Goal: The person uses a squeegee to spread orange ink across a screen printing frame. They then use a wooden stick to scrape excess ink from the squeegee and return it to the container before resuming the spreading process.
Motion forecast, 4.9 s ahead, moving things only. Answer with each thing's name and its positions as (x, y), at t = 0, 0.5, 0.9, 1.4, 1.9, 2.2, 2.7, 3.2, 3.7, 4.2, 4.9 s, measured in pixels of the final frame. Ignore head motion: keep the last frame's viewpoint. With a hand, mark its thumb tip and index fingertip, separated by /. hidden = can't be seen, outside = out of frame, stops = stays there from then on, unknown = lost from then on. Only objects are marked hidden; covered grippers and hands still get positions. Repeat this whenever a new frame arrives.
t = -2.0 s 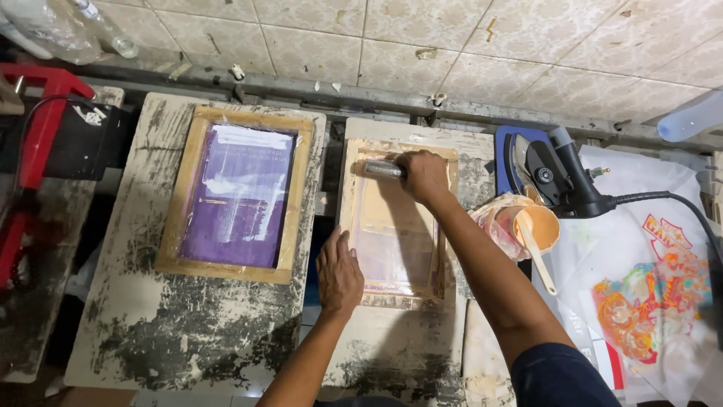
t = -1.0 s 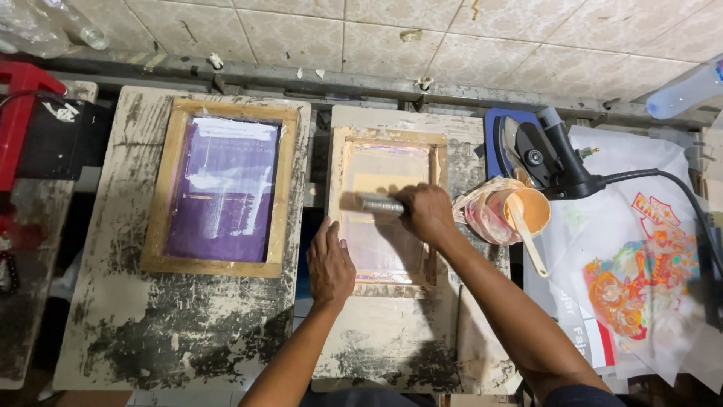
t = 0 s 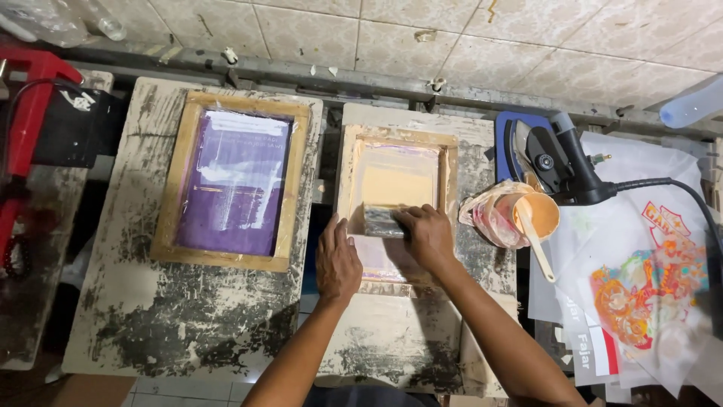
small metal-handled squeegee: (385, 220) (383, 195) (385, 179) (388, 158) (388, 213) (379, 202) (379, 157) (381, 229) (381, 209) (394, 173) (381, 192)
right hand: (405, 228)/(399, 220) (407, 206)/(402, 200) (404, 194)/(400, 189) (406, 174)/(404, 168) (412, 224)/(409, 218) (398, 208)/(391, 201) (401, 167)/(399, 162) (409, 229)/(402, 225) (398, 212)/(394, 208) (414, 184)/(412, 181) (396, 202)/(394, 197)

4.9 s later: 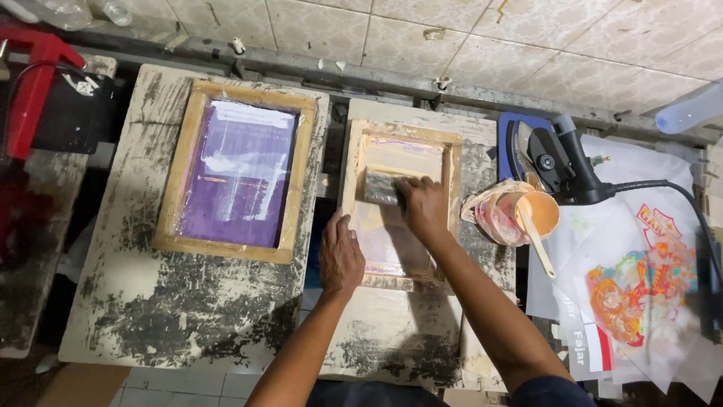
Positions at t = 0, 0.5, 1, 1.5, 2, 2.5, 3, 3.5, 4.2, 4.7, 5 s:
small metal-handled squeegee: (385, 189) (382, 161) (393, 212) (394, 209) (394, 202) (387, 179) (391, 151) (382, 215) (392, 220) (390, 177) (387, 224)
right hand: (400, 199)/(398, 194) (404, 170)/(399, 165) (417, 223)/(410, 213) (416, 214)/(409, 208) (416, 210)/(411, 202) (403, 189)/(402, 182) (411, 164)/(409, 158) (403, 219)/(403, 217) (406, 217)/(403, 212) (410, 194)/(412, 186) (403, 240)/(407, 232)

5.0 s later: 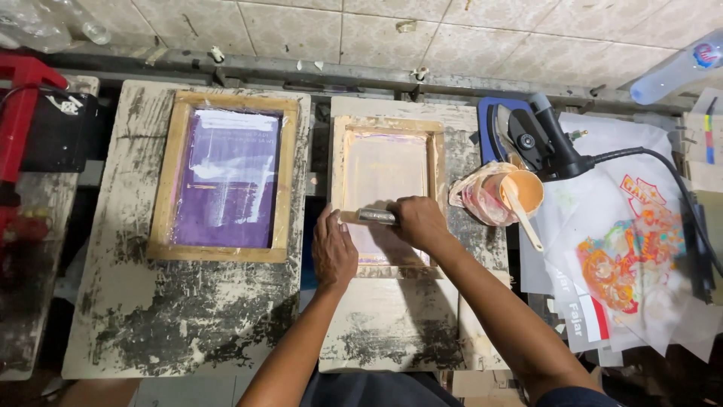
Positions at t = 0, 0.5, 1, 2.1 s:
small metal-handled squeegee: (378, 216) (379, 141) (376, 220) (388, 203)
right hand: (396, 230)/(399, 222) (393, 158)/(394, 149) (394, 227)/(393, 219) (403, 223)/(406, 215)

